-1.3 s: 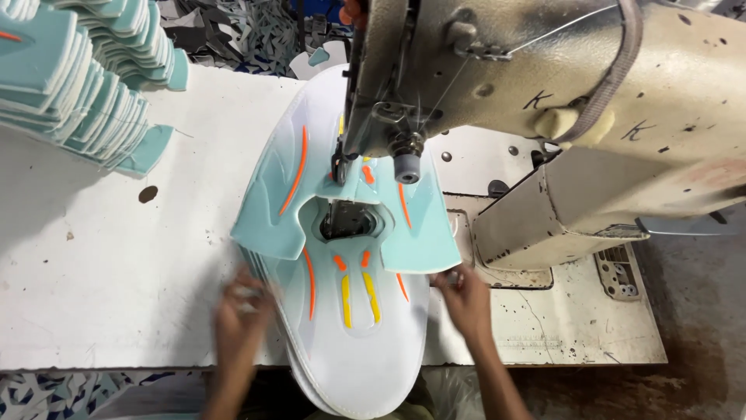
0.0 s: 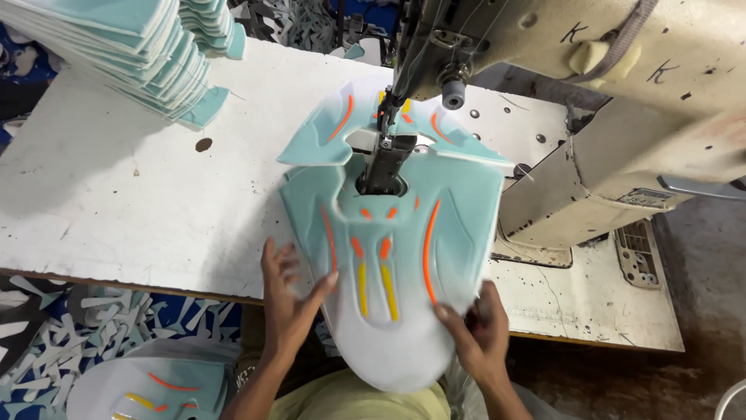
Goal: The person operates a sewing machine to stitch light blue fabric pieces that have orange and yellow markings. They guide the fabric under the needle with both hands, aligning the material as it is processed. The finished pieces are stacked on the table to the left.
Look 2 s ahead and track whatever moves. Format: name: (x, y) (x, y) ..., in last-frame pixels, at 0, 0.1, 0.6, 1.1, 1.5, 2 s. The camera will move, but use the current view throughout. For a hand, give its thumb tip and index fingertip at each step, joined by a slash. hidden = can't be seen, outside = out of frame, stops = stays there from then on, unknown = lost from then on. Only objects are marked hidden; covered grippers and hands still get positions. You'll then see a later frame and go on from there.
light blue and white shoe upper with orange and yellow markings: (375, 274) (378, 292) (386, 207) (392, 183) (397, 163) (391, 158)
red-handled thread snips: (474, 315) (485, 339) (475, 233) (486, 195) (490, 171) (481, 166)
left hand: (336, 276)/(276, 237) (334, 304)/(263, 254) (347, 187)/(342, 170) (355, 160)/(346, 141) (361, 143)/(350, 124) (328, 120)/(302, 92)
right hand: (439, 305)/(457, 278) (452, 329)/(472, 298) (442, 218)/(452, 218) (451, 190)/(455, 184) (457, 168)/(455, 168) (456, 158)/(458, 156)

